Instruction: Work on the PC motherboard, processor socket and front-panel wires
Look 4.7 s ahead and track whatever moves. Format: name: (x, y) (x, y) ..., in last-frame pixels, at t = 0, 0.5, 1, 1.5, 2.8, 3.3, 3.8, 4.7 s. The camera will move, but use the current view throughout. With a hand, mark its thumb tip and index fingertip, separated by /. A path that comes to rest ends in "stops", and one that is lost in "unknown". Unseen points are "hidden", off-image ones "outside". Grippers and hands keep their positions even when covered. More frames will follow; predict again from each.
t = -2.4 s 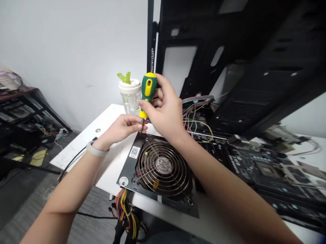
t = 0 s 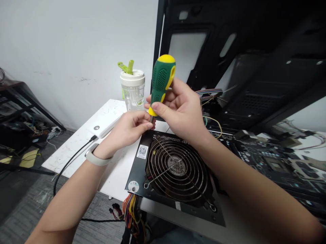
green and yellow screwdriver: (160, 88) (154, 85) (156, 84) (152, 84) hidden hidden (158, 84) (151, 84)
right hand: (147, 104)/(147, 85) (145, 101)/(146, 92) (140, 103)/(144, 89) (141, 106)/(143, 90) (146, 104)/(140, 99) unknown

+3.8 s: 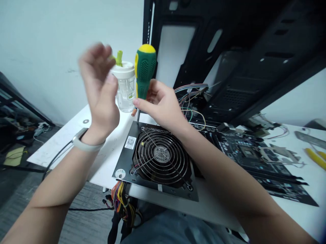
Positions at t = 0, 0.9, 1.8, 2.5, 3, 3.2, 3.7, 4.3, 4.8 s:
green and yellow screwdriver: (144, 76) (137, 76) (140, 76) (140, 75) (137, 75) (139, 74) (149, 74) (134, 74) (137, 73)
left hand: (141, 80)/(144, 88) (145, 113)/(142, 113) (146, 113)/(142, 118) (144, 117)/(139, 118) (143, 117)/(141, 117) (144, 117)/(139, 115) (143, 117)/(140, 117) (141, 119)/(136, 121) (143, 119)/(138, 121)
right hand: (128, 102)/(133, 93) (133, 93)/(128, 76) (133, 97)/(129, 84) (131, 104)/(127, 90) (131, 101)/(126, 90) (130, 105)/(128, 93) (131, 102)/(130, 93) (131, 101)/(127, 84) (133, 102)/(127, 89)

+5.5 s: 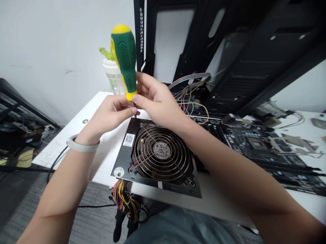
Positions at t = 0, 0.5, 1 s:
green and yellow screwdriver: (127, 66) (130, 65) (142, 65)
left hand: (143, 112)/(140, 112) (144, 108)/(139, 110) (129, 114)/(137, 108)
right hand: (129, 97)/(115, 78) (122, 98)/(119, 84) (128, 92)/(128, 87)

